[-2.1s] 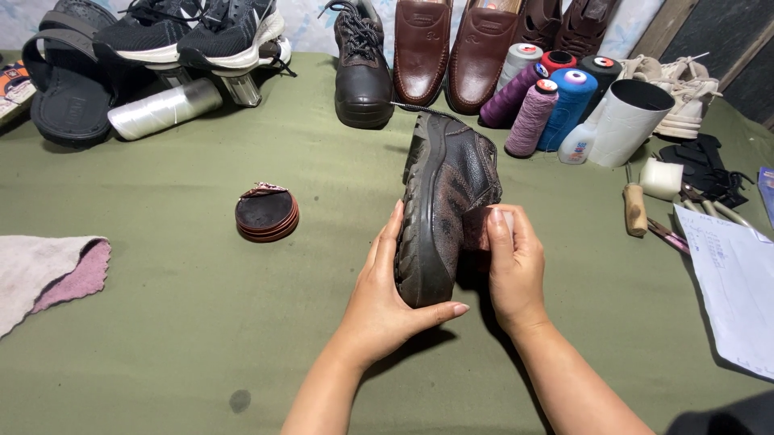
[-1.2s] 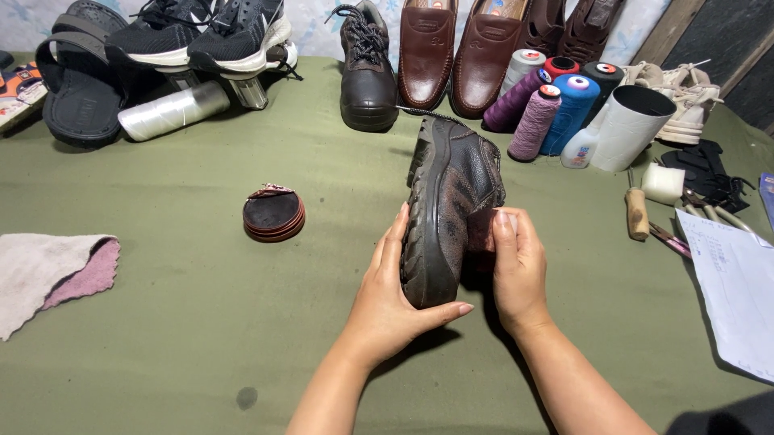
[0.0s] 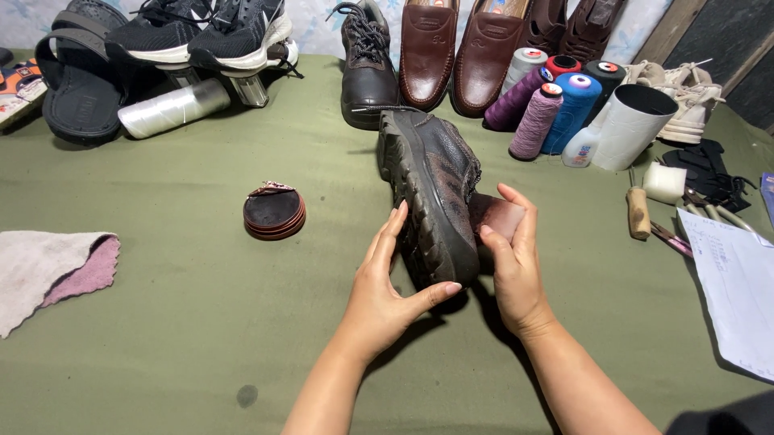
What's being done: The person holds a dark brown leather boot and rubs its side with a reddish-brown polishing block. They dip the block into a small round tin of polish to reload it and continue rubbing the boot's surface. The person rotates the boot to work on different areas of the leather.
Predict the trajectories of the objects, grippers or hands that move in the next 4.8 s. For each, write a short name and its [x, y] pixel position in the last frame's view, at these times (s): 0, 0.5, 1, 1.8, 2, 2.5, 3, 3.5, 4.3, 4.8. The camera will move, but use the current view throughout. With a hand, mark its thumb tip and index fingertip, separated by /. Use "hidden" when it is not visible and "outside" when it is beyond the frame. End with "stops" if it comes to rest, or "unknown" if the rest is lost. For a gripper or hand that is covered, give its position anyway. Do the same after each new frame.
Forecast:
right hand: [489, 231]/[500, 190] [488, 233]/[500, 191] [487, 235]/[499, 191] [487, 224]/[512, 194] [486, 221]/[509, 209] [500, 219]/[504, 217] [493, 231]/[500, 196] [494, 221]/[506, 193] [506, 223]/[504, 192] [503, 228]/[502, 192]

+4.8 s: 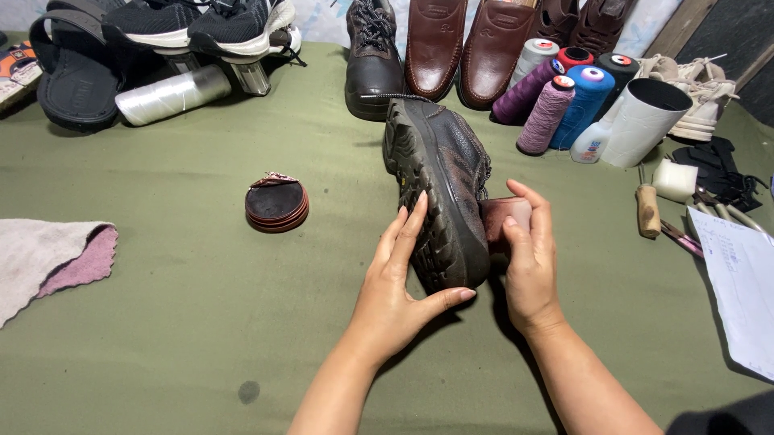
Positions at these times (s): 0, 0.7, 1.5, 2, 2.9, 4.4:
right hand: [512, 224]/[511, 187] [504, 216]/[508, 186] [501, 217]/[507, 187] [501, 217]/[506, 187] [505, 223]/[537, 179] [509, 218]/[518, 184]

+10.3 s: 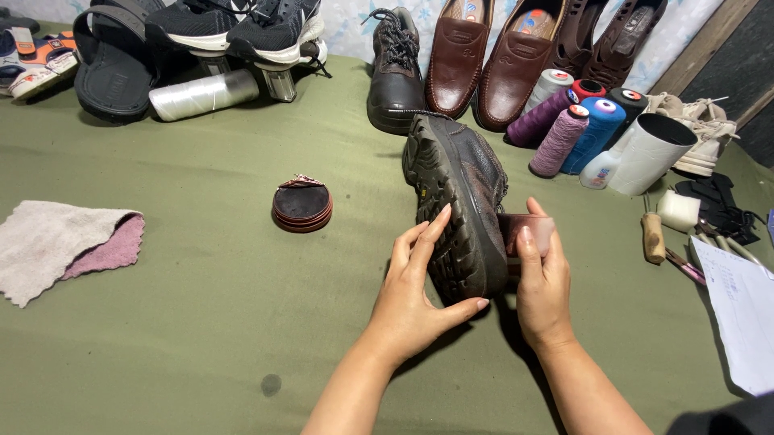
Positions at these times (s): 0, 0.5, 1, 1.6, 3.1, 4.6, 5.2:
reddish-brown polishing sponge block: [526, 233] [526, 234] [527, 232] [529, 206] [514, 222] [528, 225] [528, 225]
left hand: [482, 307]/[448, 209] [483, 307]/[447, 209] [483, 306]/[447, 209] [496, 307]/[441, 193] [497, 308]/[452, 199] [499, 304]/[442, 197] [499, 303]/[441, 197]
right hand: [527, 232]/[529, 203] [527, 232]/[530, 203] [527, 231]/[529, 204] [520, 198]/[532, 180] [501, 223]/[496, 212] [527, 221]/[522, 221] [527, 221]/[523, 224]

